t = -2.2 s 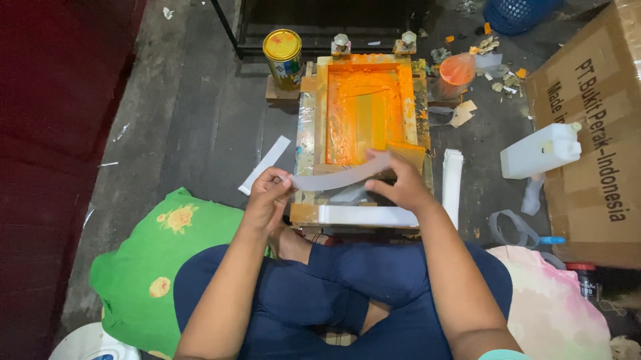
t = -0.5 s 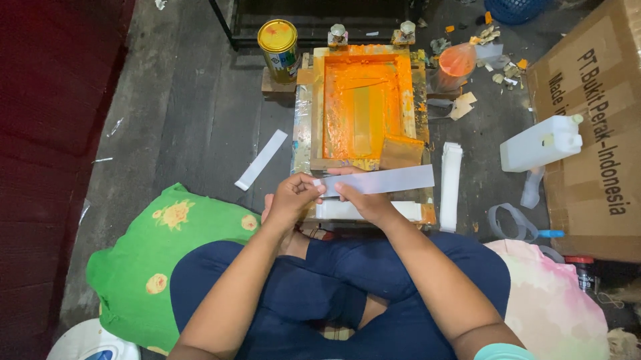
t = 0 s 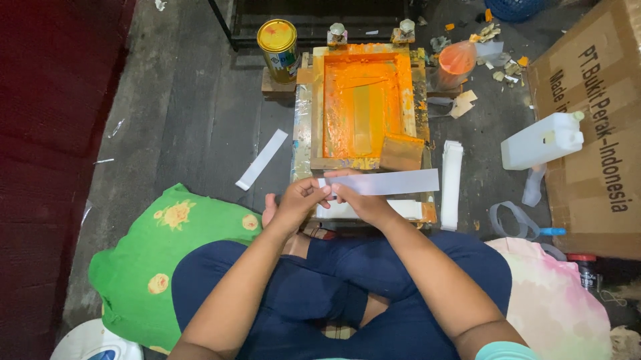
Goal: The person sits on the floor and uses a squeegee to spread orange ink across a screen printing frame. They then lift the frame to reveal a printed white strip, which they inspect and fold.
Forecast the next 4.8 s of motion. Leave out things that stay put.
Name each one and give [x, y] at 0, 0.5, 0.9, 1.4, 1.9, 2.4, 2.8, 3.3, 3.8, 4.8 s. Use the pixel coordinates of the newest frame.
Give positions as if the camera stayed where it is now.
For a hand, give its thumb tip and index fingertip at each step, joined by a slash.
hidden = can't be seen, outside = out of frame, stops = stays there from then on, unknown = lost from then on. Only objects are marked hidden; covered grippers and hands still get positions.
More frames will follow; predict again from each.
translucent white strip: [379, 183] [382, 181] [380, 183] [375, 182] [363, 179] [340, 174] [326, 170] [314, 165] [313, 159] [298, 183]
left hand: [331, 188]/[330, 192] [335, 190]/[333, 197] [333, 189]/[331, 198] [325, 187]/[326, 195] [313, 181]/[314, 188] [292, 175]/[295, 183] [277, 172]/[282, 179] [265, 167]/[271, 172] [267, 161]/[272, 162] [324, 187]/[335, 169]
right hand: [333, 186]/[327, 176] [336, 184]/[330, 173] [336, 183]/[330, 173] [339, 181]/[333, 171] [343, 178]/[337, 167] [348, 175]/[343, 164] [353, 172]/[348, 160] [358, 166]/[354, 155] [365, 163]/[357, 155] [340, 187]/[340, 182]

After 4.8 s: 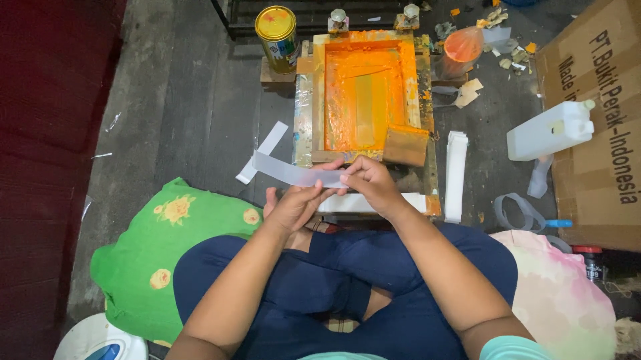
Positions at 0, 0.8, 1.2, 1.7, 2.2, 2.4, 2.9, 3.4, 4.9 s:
translucent white strip: [298, 176] [297, 182] [303, 180] [309, 177] [323, 172] [332, 166] [345, 159] [350, 153] [345, 150]
left hand: [325, 180]/[336, 162] [329, 178]/[344, 175] [322, 174]/[341, 172] [315, 169]/[334, 165] [309, 165]/[328, 160] [308, 165]/[327, 158] [306, 164]/[319, 157] [299, 159]/[310, 153] [296, 164]/[296, 157]
right hand: [342, 179]/[341, 175] [335, 189]/[336, 187] [346, 183]/[345, 181] [359, 173]/[358, 170] [374, 160]/[375, 158] [383, 153]/[385, 153] [397, 145]/[399, 145] [398, 141]/[401, 142] [403, 142]/[399, 139]

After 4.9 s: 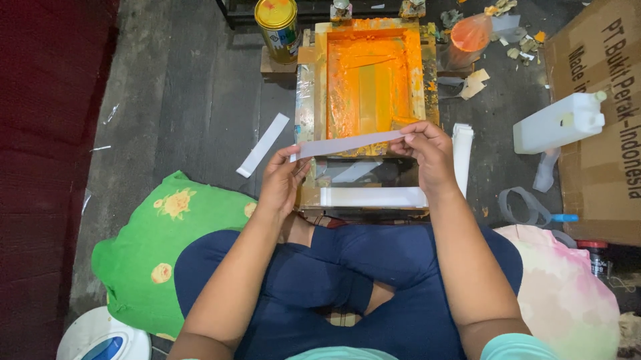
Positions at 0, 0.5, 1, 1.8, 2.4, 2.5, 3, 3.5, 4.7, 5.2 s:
translucent white strip: [348, 143] [352, 145] [352, 146] [357, 144] [375, 154] [379, 159] [391, 169] [389, 168] [364, 169] [348, 165]
left hand: [298, 157]/[297, 150] [297, 160]/[297, 147] [291, 155]/[298, 143] [306, 159]/[303, 148] [318, 165]/[314, 156] [322, 169]/[319, 159] [335, 180]/[329, 172] [340, 185]/[325, 181] [311, 171]/[298, 162] [297, 167]/[282, 160]
right hand: [407, 135]/[403, 132] [420, 136]/[408, 133] [406, 135]/[407, 133] [403, 137]/[413, 123] [373, 157]/[368, 139] [362, 164]/[357, 145] [341, 178]/[335, 162] [339, 180]/[333, 166] [347, 172]/[342, 155] [350, 168]/[344, 152]

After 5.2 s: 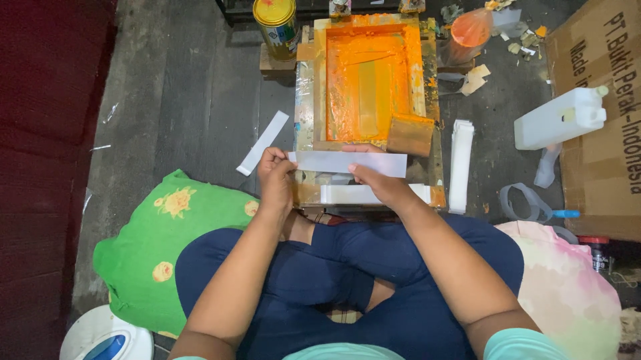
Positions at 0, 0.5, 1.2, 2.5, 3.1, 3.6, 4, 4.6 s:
translucent white strip: [348, 162] [337, 155] [329, 146] [312, 156] [302, 169] [310, 174] [312, 173] [308, 167]
left hand: [296, 164]/[281, 158] [287, 159]/[271, 154] [278, 151]/[262, 147] [308, 159]/[307, 140] [332, 169]/[339, 157] [340, 173]/[350, 164] [334, 169]/[346, 163] [318, 159]/[333, 157]
right hand: [350, 165]/[344, 149] [359, 160]/[355, 143] [378, 145]/[372, 133] [366, 155]/[367, 148] [351, 173]/[349, 170] [347, 179]/[347, 177] [351, 175]/[350, 174] [366, 164]/[364, 163]

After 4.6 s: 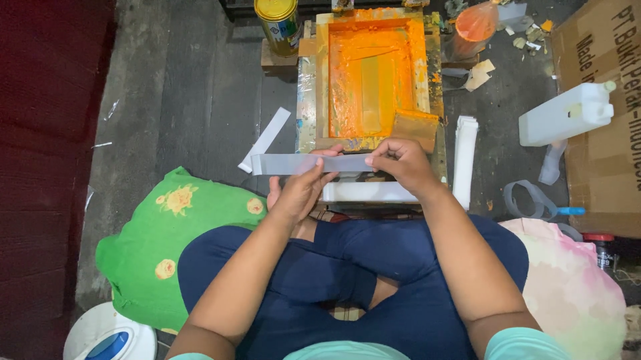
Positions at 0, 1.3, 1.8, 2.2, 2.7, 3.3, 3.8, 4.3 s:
translucent white strip: [311, 164] [343, 152] [360, 144] [365, 144] [362, 144] [332, 150] [266, 138] [261, 138]
left hand: [321, 157]/[336, 154] [311, 150]/[325, 147] [312, 148]/[326, 145] [314, 149]/[328, 144] [314, 150]/[316, 141] [282, 166]/[287, 157] [239, 161]/[244, 158] [245, 157]/[250, 157]
right hand: [370, 162]/[367, 160] [399, 138]/[399, 138] [412, 130]/[414, 131] [416, 125]/[417, 126] [409, 135]/[411, 132] [372, 159]/[377, 157] [292, 122]/[287, 112] [278, 116]/[270, 104]

